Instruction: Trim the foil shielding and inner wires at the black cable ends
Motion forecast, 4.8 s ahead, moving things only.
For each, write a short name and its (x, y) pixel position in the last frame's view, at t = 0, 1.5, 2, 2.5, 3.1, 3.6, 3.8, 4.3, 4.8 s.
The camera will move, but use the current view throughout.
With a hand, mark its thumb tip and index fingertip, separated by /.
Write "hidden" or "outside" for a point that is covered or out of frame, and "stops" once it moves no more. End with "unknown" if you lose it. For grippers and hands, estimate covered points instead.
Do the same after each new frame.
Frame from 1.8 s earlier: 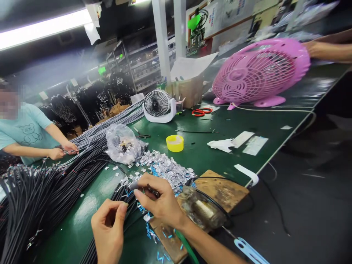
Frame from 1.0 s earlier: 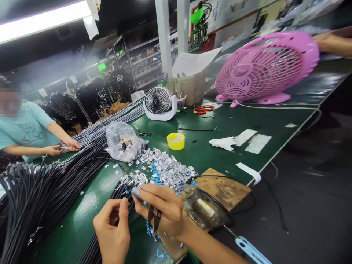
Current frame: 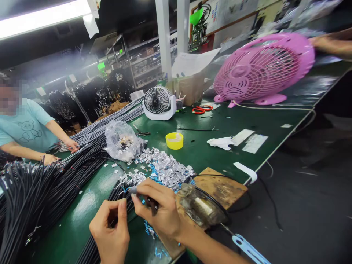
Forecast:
small black wire cutters: (151, 203) (149, 197) (146, 189) (142, 197) (144, 200) (145, 199) (146, 197) (147, 198) (151, 187)
black cable with stripped end: (113, 219) (116, 215) (116, 217) (112, 211) (112, 211) (113, 211) (111, 212) (108, 216) (115, 217)
left hand: (125, 202)/(128, 212) (127, 204)/(129, 209) (130, 207)/(130, 209) (110, 208)/(118, 214) (112, 206)/(118, 213) (113, 206)/(119, 209) (114, 205)/(117, 207) (116, 200)/(125, 215) (124, 204)/(128, 210)
right hand: (135, 192)/(132, 197) (134, 191)/(134, 200) (127, 190)/(142, 202) (129, 193)/(122, 193) (128, 193)/(132, 212) (127, 192)/(132, 211) (129, 190)/(133, 208) (130, 190)/(133, 209) (129, 191)/(142, 203)

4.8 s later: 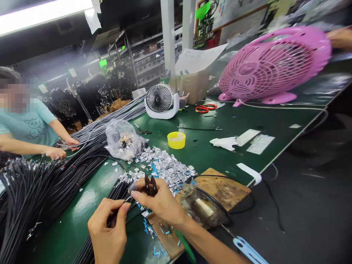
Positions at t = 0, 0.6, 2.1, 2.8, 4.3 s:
small black wire cutters: (151, 187) (147, 187) (164, 183) (179, 173) (160, 205)
right hand: (129, 190)/(142, 202) (132, 193)/(142, 202) (151, 179)/(146, 189) (154, 169)/(156, 184) (138, 191)/(137, 199)

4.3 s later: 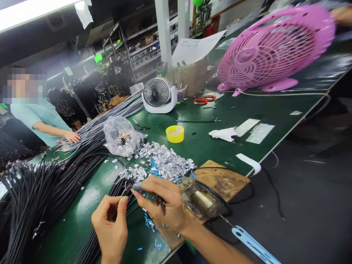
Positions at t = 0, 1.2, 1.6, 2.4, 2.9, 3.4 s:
small black wire cutters: (158, 200) (155, 180) (161, 183) (135, 199) (144, 192) (143, 194)
left hand: (125, 196)/(127, 208) (124, 197)/(131, 212) (119, 190)/(125, 197) (115, 188)/(109, 176) (124, 196)/(126, 202) (119, 197)/(126, 201)
right hand: (135, 188)/(135, 196) (133, 187)/(128, 190) (135, 184)/(133, 177) (133, 196)/(131, 205) (130, 189)/(122, 190) (126, 192)/(120, 187)

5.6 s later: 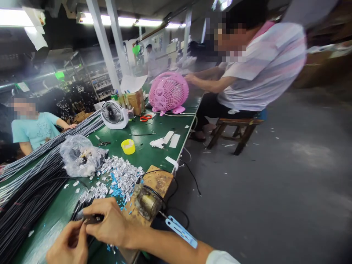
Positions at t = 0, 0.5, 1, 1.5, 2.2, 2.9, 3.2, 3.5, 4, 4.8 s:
small black wire cutters: (95, 218) (107, 198) (100, 215) (100, 203) (95, 218) (98, 221) (99, 220) (100, 221) (98, 217) (102, 204)
black cable with stripped end: (75, 235) (64, 241) (72, 242) (71, 250) (59, 258) (59, 258) (57, 259) (59, 258) (62, 257) (73, 250)
left hand: (87, 220)/(90, 223) (77, 224)/(84, 225) (83, 229)/(86, 231) (89, 232)/(88, 244) (64, 237)/(70, 248) (66, 238)/(73, 250) (67, 235)/(76, 238) (72, 234)/(78, 237) (80, 235)/(82, 241) (89, 232)/(91, 239)
right hand: (88, 220)/(81, 219) (91, 200)/(89, 201) (89, 214)/(89, 226) (89, 221)/(96, 223) (82, 216)/(76, 220) (80, 221)/(81, 236) (80, 221)/(82, 234) (81, 222)/(82, 232) (78, 224)/(87, 229) (91, 200)/(99, 213)

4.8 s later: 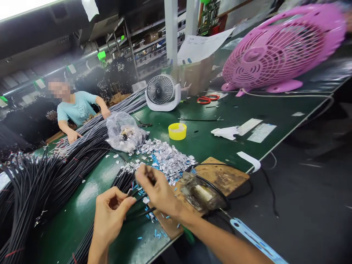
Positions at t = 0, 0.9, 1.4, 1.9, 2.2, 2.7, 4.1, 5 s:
small black wire cutters: (150, 176) (143, 188) (154, 178) (150, 200) (152, 185) (149, 188) (151, 202) (149, 188)
black cable with stripped end: (117, 202) (115, 203) (114, 201) (115, 200) (114, 200) (116, 199) (125, 207) (119, 202)
left hand: (131, 195)/(131, 201) (131, 194)/(129, 206) (129, 191)/(127, 201) (129, 189)/(128, 200) (127, 189)/(122, 205) (127, 187)/(119, 208) (136, 200)/(137, 214) (133, 195)/(128, 206)
right hand: (138, 170)/(145, 183) (129, 183)/(136, 194) (137, 176)/(138, 183) (137, 187)/(130, 185) (135, 178)/(136, 187) (133, 181)/(135, 197) (135, 196)/(136, 204) (138, 188)/(143, 195)

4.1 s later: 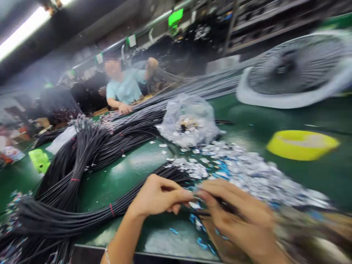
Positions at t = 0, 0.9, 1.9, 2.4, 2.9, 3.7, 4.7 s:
small black wire cutters: (225, 206) (221, 190) (214, 188) (226, 194) (227, 192) (219, 186) (217, 192)
black cable with stripped end: (177, 192) (171, 185) (162, 183) (167, 183) (168, 185) (167, 186) (166, 181)
left hand: (196, 193)/(190, 206) (188, 186)/(178, 194) (171, 174)/(174, 185) (183, 179)/(180, 189) (183, 184)/(178, 190) (176, 175)/(176, 181) (172, 176)/(177, 178)
right hand: (199, 189)/(196, 197) (203, 182)/(208, 193) (198, 175)/(185, 183) (202, 177)/(192, 181) (205, 178)/(202, 190) (203, 177)/(186, 165) (200, 177)/(192, 189)

